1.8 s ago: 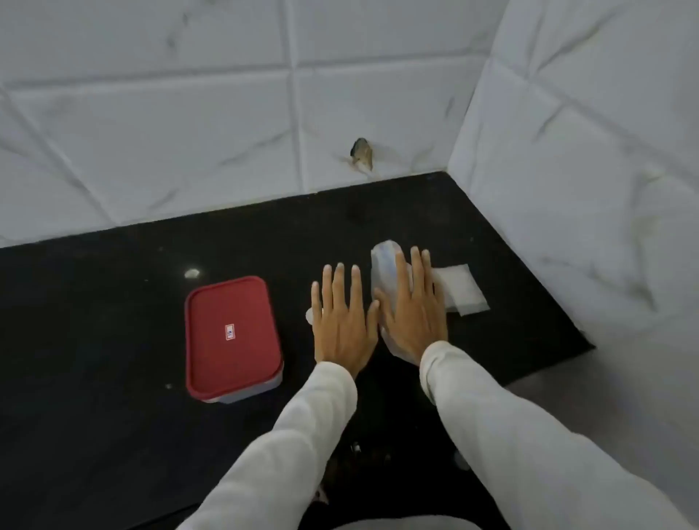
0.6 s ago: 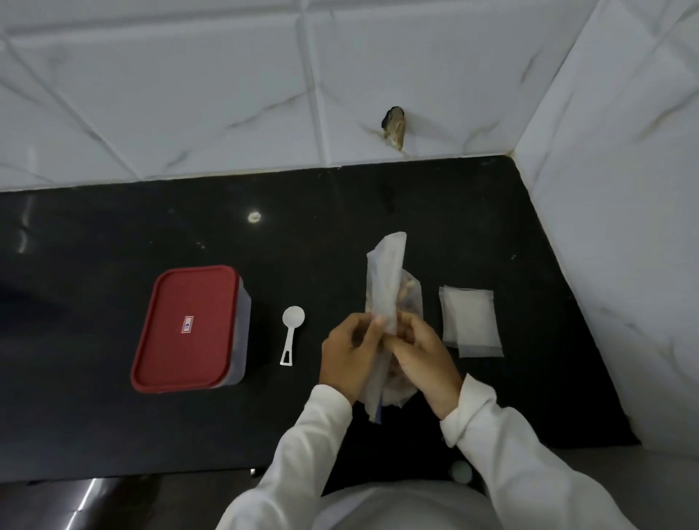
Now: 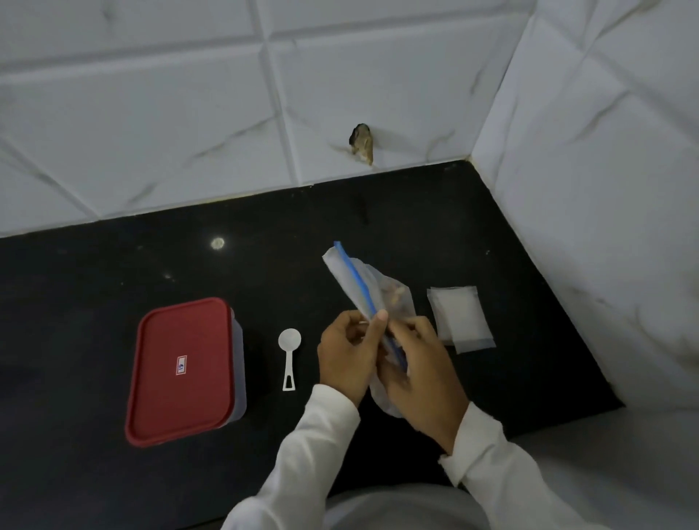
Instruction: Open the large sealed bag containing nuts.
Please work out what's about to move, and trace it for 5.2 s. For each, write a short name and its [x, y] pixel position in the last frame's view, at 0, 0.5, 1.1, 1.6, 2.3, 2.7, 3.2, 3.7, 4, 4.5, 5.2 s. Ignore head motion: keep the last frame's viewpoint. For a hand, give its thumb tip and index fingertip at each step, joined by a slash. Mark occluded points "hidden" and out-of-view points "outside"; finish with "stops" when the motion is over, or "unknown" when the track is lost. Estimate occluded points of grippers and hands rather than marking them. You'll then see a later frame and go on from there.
large zip bag of nuts with blue seal: [380, 317] [375, 316] [373, 321] [369, 325] [380, 322] [378, 322] [378, 328] [380, 328] [376, 329] [380, 325] [362, 316]
left hand: [385, 312]/[382, 321] [372, 300]/[372, 303] [364, 311]/[367, 318] [339, 300]/[347, 307] [337, 300]/[346, 282] [339, 285]/[348, 259] [348, 273]/[360, 264] [367, 252]/[378, 264] [340, 271]/[342, 273] [332, 277]/[350, 283] [374, 337]/[371, 334]
right hand: [378, 355]/[379, 327] [371, 338]/[381, 317] [369, 333]/[370, 334] [395, 319]/[395, 309] [447, 290]/[444, 291] [406, 263]/[400, 246] [405, 265]/[391, 268] [383, 256]/[369, 261] [390, 265]/[398, 268] [410, 277]/[394, 285] [382, 336]/[375, 332]

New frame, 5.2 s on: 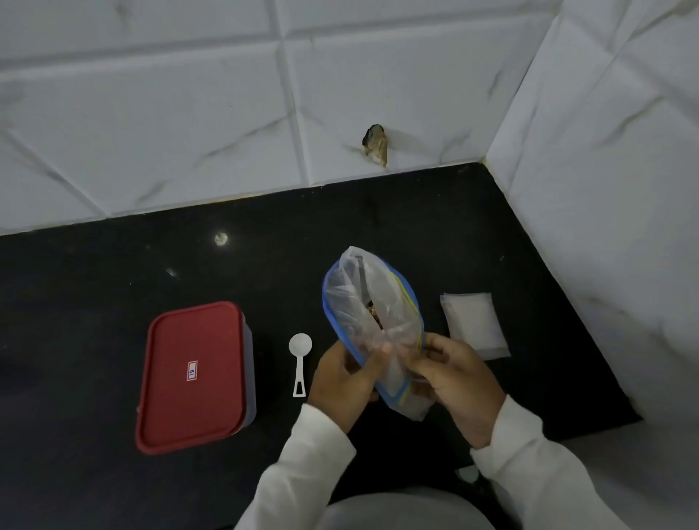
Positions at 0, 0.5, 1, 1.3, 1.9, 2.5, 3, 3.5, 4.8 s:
large zip bag of nuts with blue seal: [378, 326] [386, 325] [392, 323] [390, 338] [391, 337] [386, 340] [387, 340] [378, 347] [377, 337]
left hand: [391, 348]/[386, 343] [380, 365]/[370, 347] [375, 332]/[371, 335] [333, 316]/[330, 314] [356, 299]/[368, 303] [372, 281]/[374, 276] [376, 278]/[376, 299] [350, 309]/[344, 317] [337, 339]/[335, 349]
right hand: [398, 346]/[391, 342] [415, 349]/[398, 326] [408, 340]/[399, 325] [441, 309]/[449, 311] [429, 310]/[411, 290] [397, 292]/[400, 267] [404, 298]/[398, 308] [407, 322]/[409, 303] [397, 334]/[414, 336]

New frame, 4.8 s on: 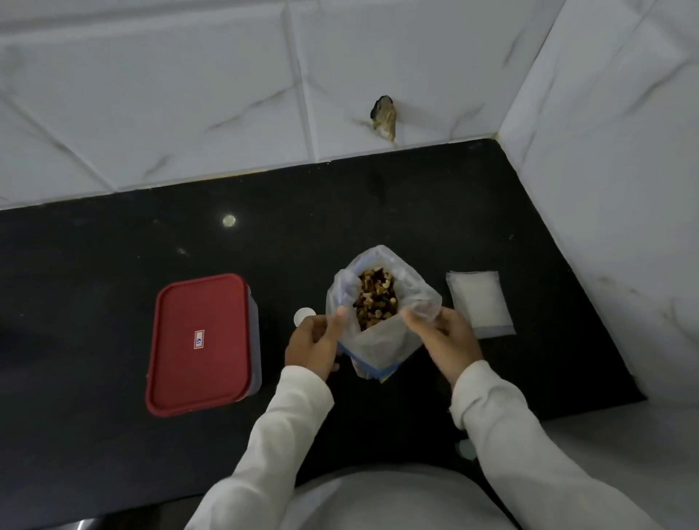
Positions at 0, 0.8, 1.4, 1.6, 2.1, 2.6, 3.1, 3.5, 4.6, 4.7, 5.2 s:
large zip bag of nuts with blue seal: [381, 310] [406, 312] [411, 307] [410, 306] [406, 317] [410, 311] [395, 333] [393, 336] [393, 324] stops
left hand: [341, 312]/[339, 322] [373, 343]/[380, 321] [395, 331]/[364, 328] [385, 339]/[367, 332] [374, 362]/[379, 338] [387, 298]/[369, 277] [351, 287]/[354, 286] [371, 294]/[374, 277] [359, 288]/[370, 286] [360, 282]/[369, 280] [383, 347]/[355, 348]
right hand: [401, 307]/[418, 312] [422, 318]/[410, 314] [393, 326]/[432, 340] [416, 337]/[417, 340] [423, 345]/[421, 336] [441, 311]/[449, 300] [426, 317]/[439, 304] [402, 291]/[397, 277] [423, 284]/[407, 284] [423, 282]/[407, 282] [408, 342]/[429, 329]

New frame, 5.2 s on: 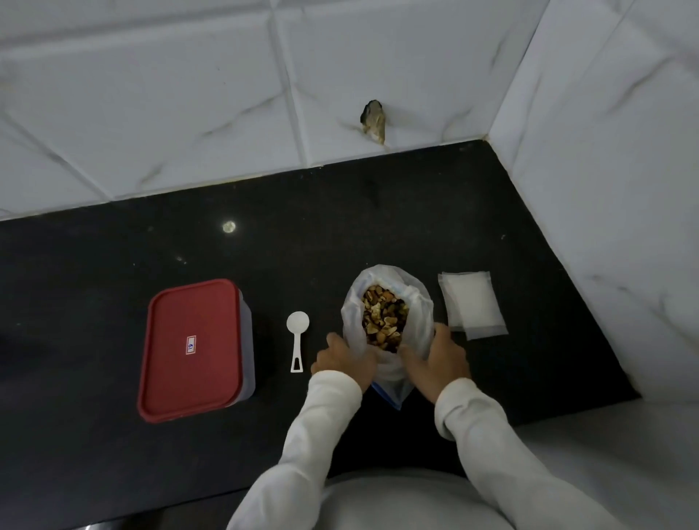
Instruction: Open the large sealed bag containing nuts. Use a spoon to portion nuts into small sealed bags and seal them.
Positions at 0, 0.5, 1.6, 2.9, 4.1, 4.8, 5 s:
small clear zip bag: [476, 304] [476, 304] [476, 304] [477, 298] [362, 342] [330, 350] [325, 352]
left hand: [375, 350]/[348, 351] [360, 360]/[365, 348] [374, 346]/[349, 348] [496, 310]/[472, 297] [347, 330]/[350, 317] [331, 355]/[331, 352] [328, 349]/[326, 354]
right hand: [400, 344]/[422, 331] [414, 349]/[406, 340] [437, 338]/[440, 337] [494, 308]/[500, 292] [384, 325]/[380, 319] [335, 356]/[335, 354] [330, 360]/[330, 358]

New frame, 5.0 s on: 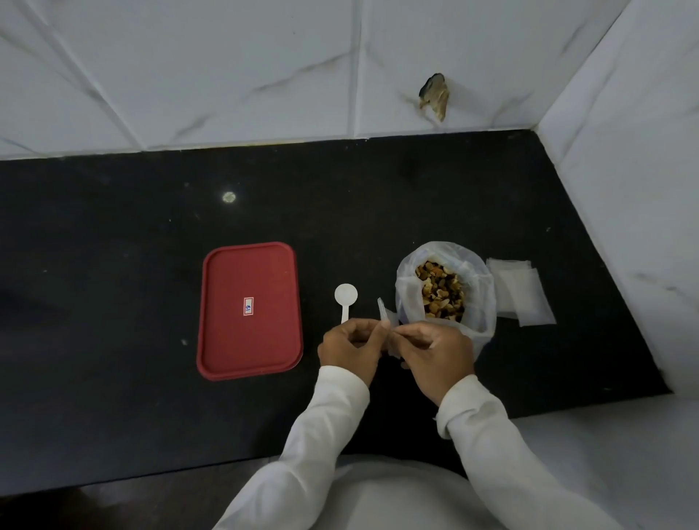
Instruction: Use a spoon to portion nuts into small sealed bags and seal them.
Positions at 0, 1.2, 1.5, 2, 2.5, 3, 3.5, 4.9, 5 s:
small clear zip bag: [387, 325] [395, 322] [398, 325] [404, 318] [408, 315] [412, 318] [409, 318] [356, 343] [352, 346]
left hand: [388, 322]/[386, 327] [393, 320]/[394, 318] [399, 320]/[400, 318] [381, 311]/[381, 311] [423, 338]/[409, 281] [422, 339]/[412, 289] [425, 340]/[406, 279] [355, 326]/[362, 326] [352, 332]/[359, 330]
right hand: [391, 333]/[390, 331] [399, 318]/[391, 320] [402, 316]/[399, 322] [422, 312]/[425, 318] [428, 303]/[430, 304] [423, 312]/[419, 311] [425, 317]/[409, 312] [373, 294]/[371, 299] [354, 300]/[365, 309]

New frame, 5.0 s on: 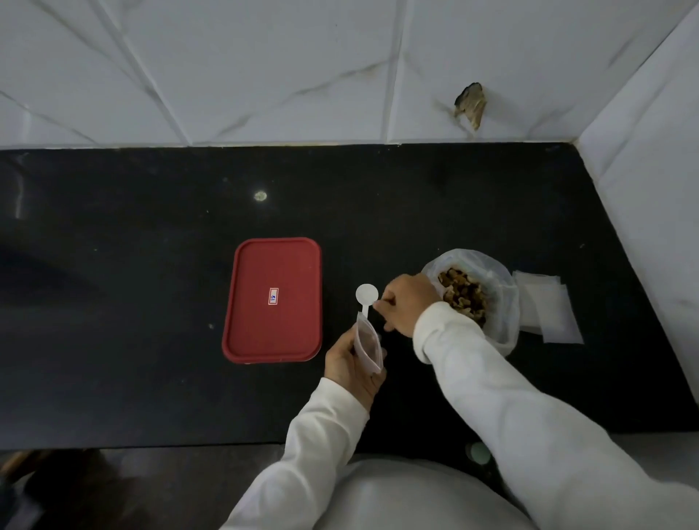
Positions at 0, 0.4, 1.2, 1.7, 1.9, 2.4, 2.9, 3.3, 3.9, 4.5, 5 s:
small clear zip bag: [369, 344] [363, 352] [407, 312] [411, 310] [413, 311] [415, 312] [415, 313] [413, 312] [413, 311] [414, 310] [418, 307]
white plastic measuring spoon: [366, 303] [369, 304] [508, 298] [479, 295] [479, 297] [475, 302] [474, 318] [470, 315] [484, 294] [451, 302] [441, 301]
left hand: [371, 330]/[377, 329] [358, 335]/[370, 333] [408, 299]/[416, 300] [409, 296]/[415, 299] [412, 296]/[419, 297] [411, 296]/[420, 297] [409, 298]/[416, 299] [407, 296]/[414, 299] [404, 292]/[409, 292] [399, 294]/[407, 291] [404, 292]/[413, 293]
right hand: [375, 300]/[384, 310] [361, 313]/[382, 308] [514, 306]/[510, 304] [495, 328]/[486, 307] [488, 317]/[483, 308] [482, 332]/[475, 314] [483, 314]/[471, 315] [486, 313]/[473, 311] [506, 301]/[494, 295] [472, 301]/[459, 294] [457, 308]/[445, 301]

